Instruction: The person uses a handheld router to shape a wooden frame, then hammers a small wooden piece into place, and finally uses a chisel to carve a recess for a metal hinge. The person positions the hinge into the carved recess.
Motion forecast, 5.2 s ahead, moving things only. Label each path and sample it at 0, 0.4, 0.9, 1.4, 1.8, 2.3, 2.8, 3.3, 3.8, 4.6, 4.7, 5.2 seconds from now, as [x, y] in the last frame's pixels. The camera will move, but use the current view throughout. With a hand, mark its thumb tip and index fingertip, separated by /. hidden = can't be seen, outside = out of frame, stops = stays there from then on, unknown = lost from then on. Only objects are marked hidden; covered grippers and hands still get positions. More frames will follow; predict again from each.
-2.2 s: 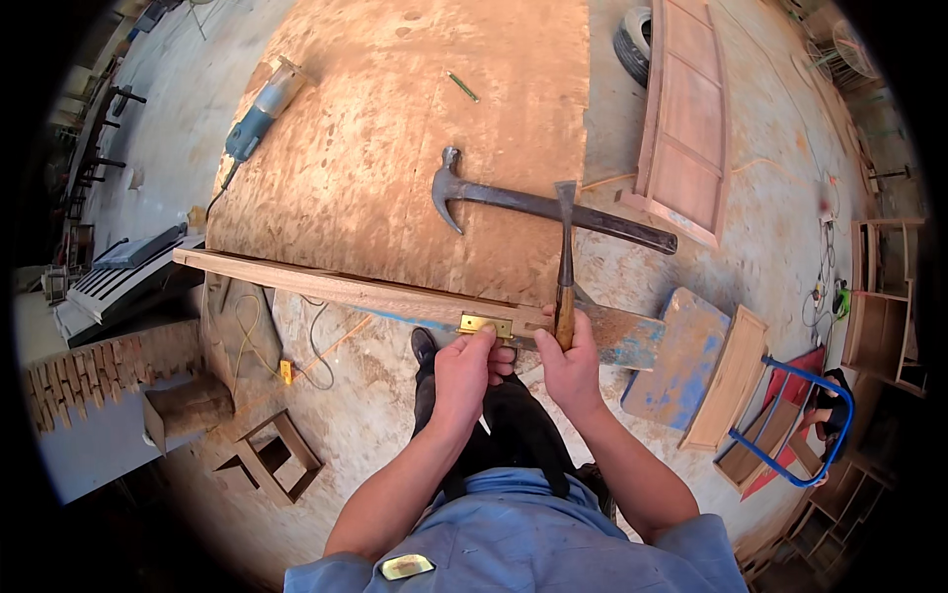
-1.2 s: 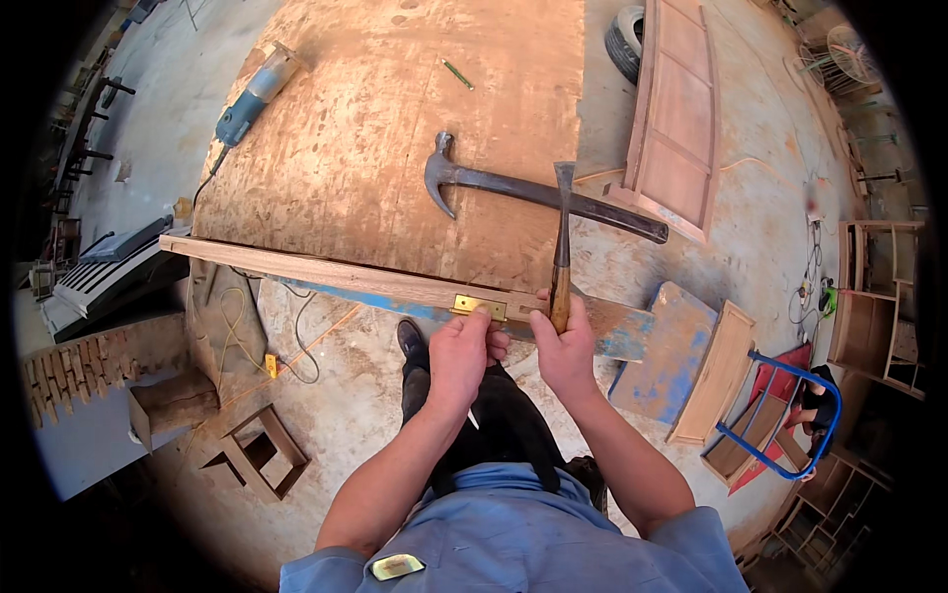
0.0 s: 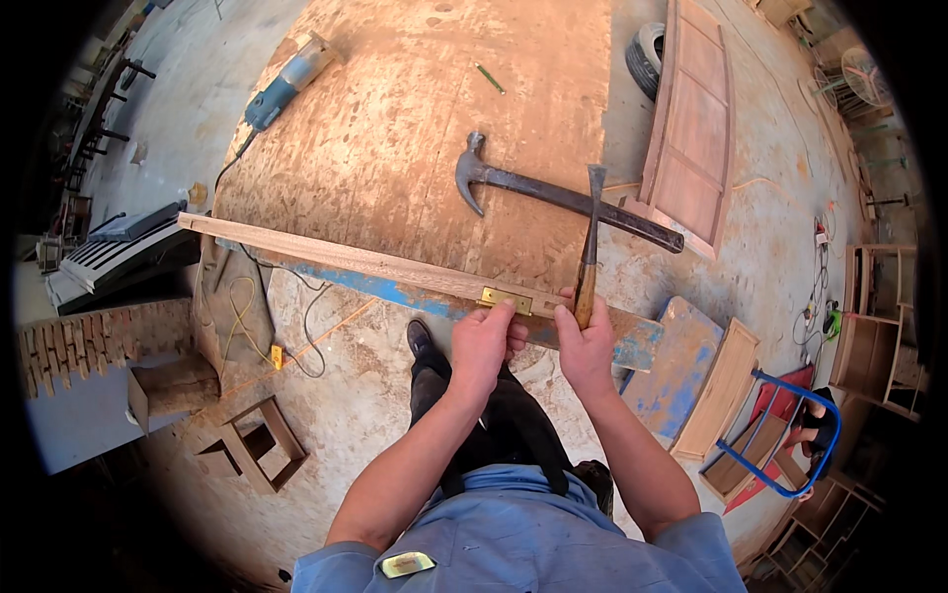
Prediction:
wood-handled chisel: [591, 249] [586, 250] [580, 248] [620, 264] [648, 276] [625, 255] [621, 259] [608, 254] [603, 252] [598, 253] [599, 253] [612, 258]
brass hinge: [507, 301] [505, 301] [436, 317] [359, 175] [373, 186] [437, 335] [508, 310] [509, 300] [508, 300] [471, 285] [414, 203] [391, 144]
long wooden frame: [382, 265] [380, 267] [376, 265] [358, 262] [368, 266] [372, 262] [378, 264] [377, 264] [376, 264] [384, 265] stops
left hand: [505, 298]/[517, 320] [503, 296]/[513, 317] [438, 311]/[447, 314] [352, 187]/[354, 185] [363, 190]/[371, 190] [446, 335]/[445, 337] [508, 313]/[514, 320] [511, 302]/[520, 320] [509, 300]/[522, 320] [464, 273]/[476, 281] [417, 208]/[426, 216] [408, 195]/[398, 164]
right hand: [560, 308]/[568, 294] [557, 308]/[565, 294] [551, 306]/[564, 294] [578, 307]/[585, 296] [597, 304]/[596, 303] [576, 293]/[586, 299] [569, 294]/[580, 299] [560, 295]/[572, 302] [556, 299]/[571, 295] [554, 301]/[569, 297] [553, 302]/[570, 299] [560, 300]/[576, 305]

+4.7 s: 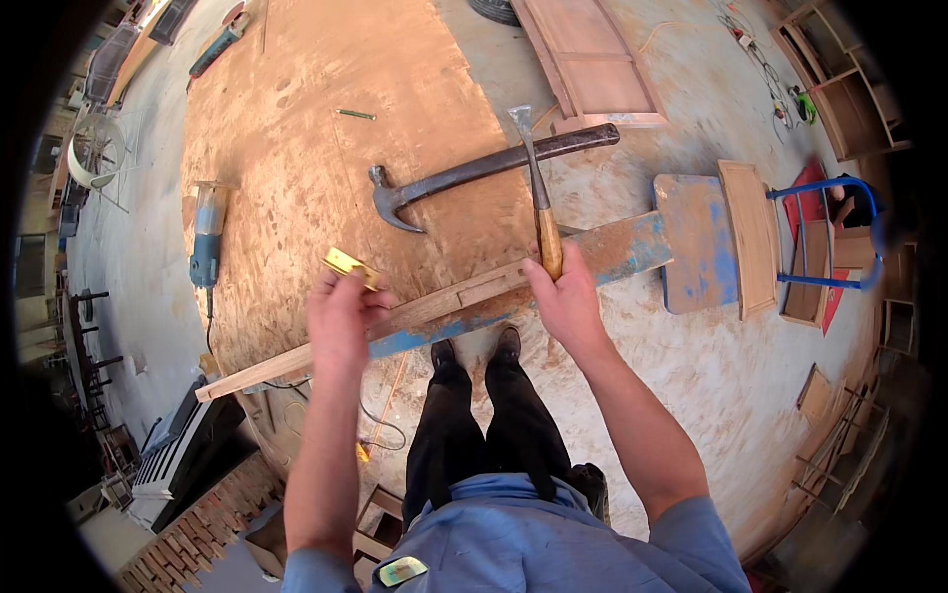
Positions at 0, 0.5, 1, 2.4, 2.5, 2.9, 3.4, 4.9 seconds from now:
wood-handled chisel: [539, 193] [551, 190] [555, 349] [535, 360] [533, 360] [529, 360] [521, 356] [536, 353]
brass hinge: [351, 268] [309, 232] [303, 247] stops
left hand: [358, 270]/[371, 270] [350, 261]/[328, 241] [450, 322]/[430, 295] [503, 306]/[450, 284] [503, 305]/[450, 287] [502, 304]/[451, 290] [499, 302]/[449, 292] [486, 296]/[440, 278]
right hand: [529, 264]/[543, 250] [532, 259]/[552, 252] [542, 420]/[568, 385] [548, 424]/[556, 387] [547, 423]/[555, 386] [538, 416]/[547, 384] [521, 409]/[533, 381] [549, 402]/[554, 370]

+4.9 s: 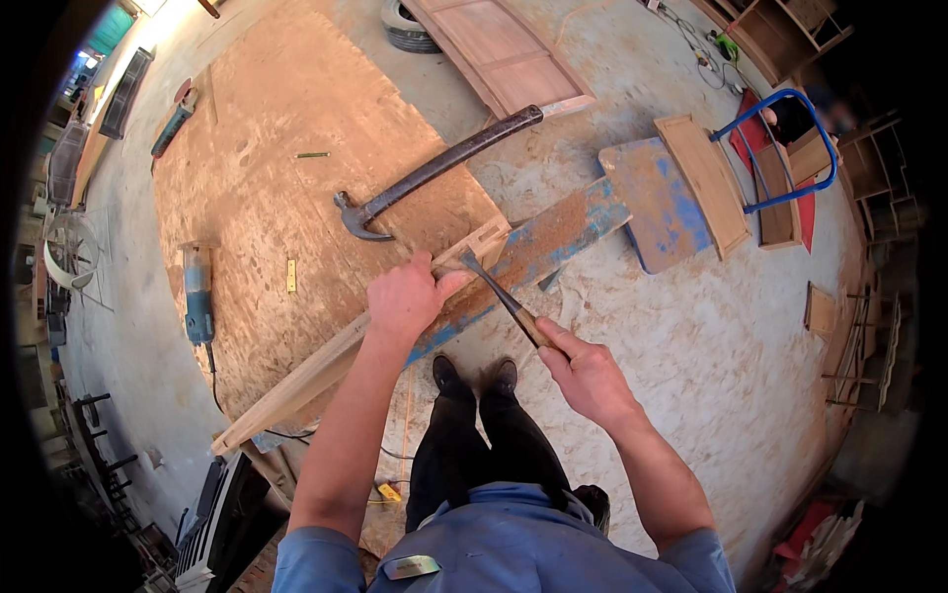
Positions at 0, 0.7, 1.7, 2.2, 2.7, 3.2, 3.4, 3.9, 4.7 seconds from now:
wood-handled chisel: [520, 311] [507, 317] [507, 321] [491, 325] [499, 324] [491, 326] [483, 331] [497, 327] [494, 338]
right hand: [544, 353]/[541, 324] [533, 362]/[534, 330] [536, 362]/[535, 332] [507, 366]/[511, 335] [528, 368]/[527, 339] [510, 370]/[514, 337] [498, 373]/[503, 343] [524, 369]/[524, 341] [509, 373]/[505, 352]

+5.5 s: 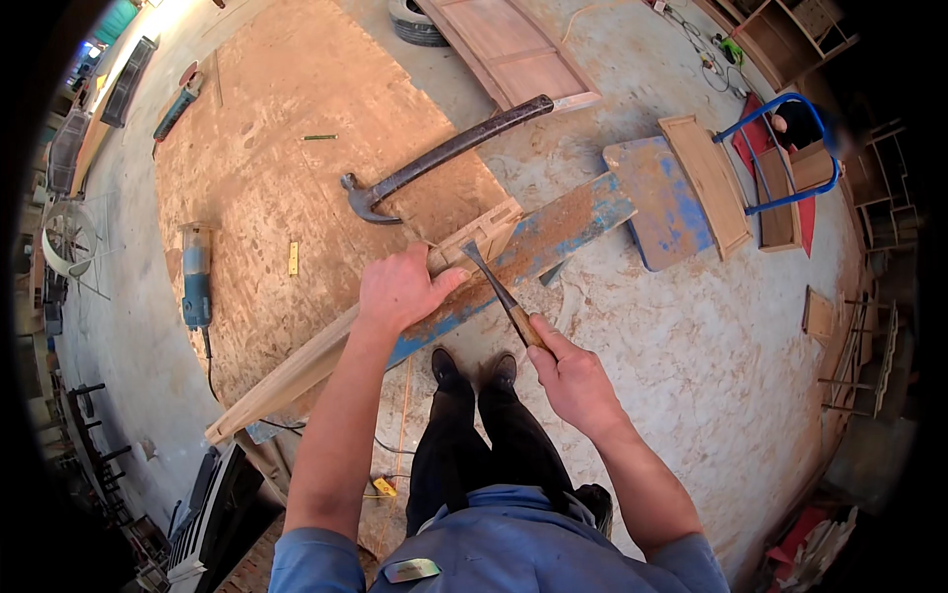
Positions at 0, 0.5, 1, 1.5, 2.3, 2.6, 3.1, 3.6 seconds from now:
wood-handled chisel: [510, 304] [514, 300] [516, 296] [555, 278] [363, 339] [343, 328] [251, 492] [258, 482]
long wooden frame: [358, 317] [359, 317] [357, 319] [355, 323] [303, 375] [312, 378] [335, 356] [329, 359]
left hand: [462, 273]/[417, 268] [457, 270]/[418, 272] [458, 270]/[422, 273] [454, 246]/[447, 248] [363, 322]/[347, 309] [342, 312]/[320, 303] [246, 465]/[243, 464] [261, 465]/[252, 467]
right hand: [530, 352]/[535, 318] [535, 352]/[538, 323] [537, 349]/[544, 313] [561, 343]/[562, 312] [403, 340]/[378, 295] [437, 317]/[421, 288] [460, 302]/[450, 272] [454, 299]/[413, 260]

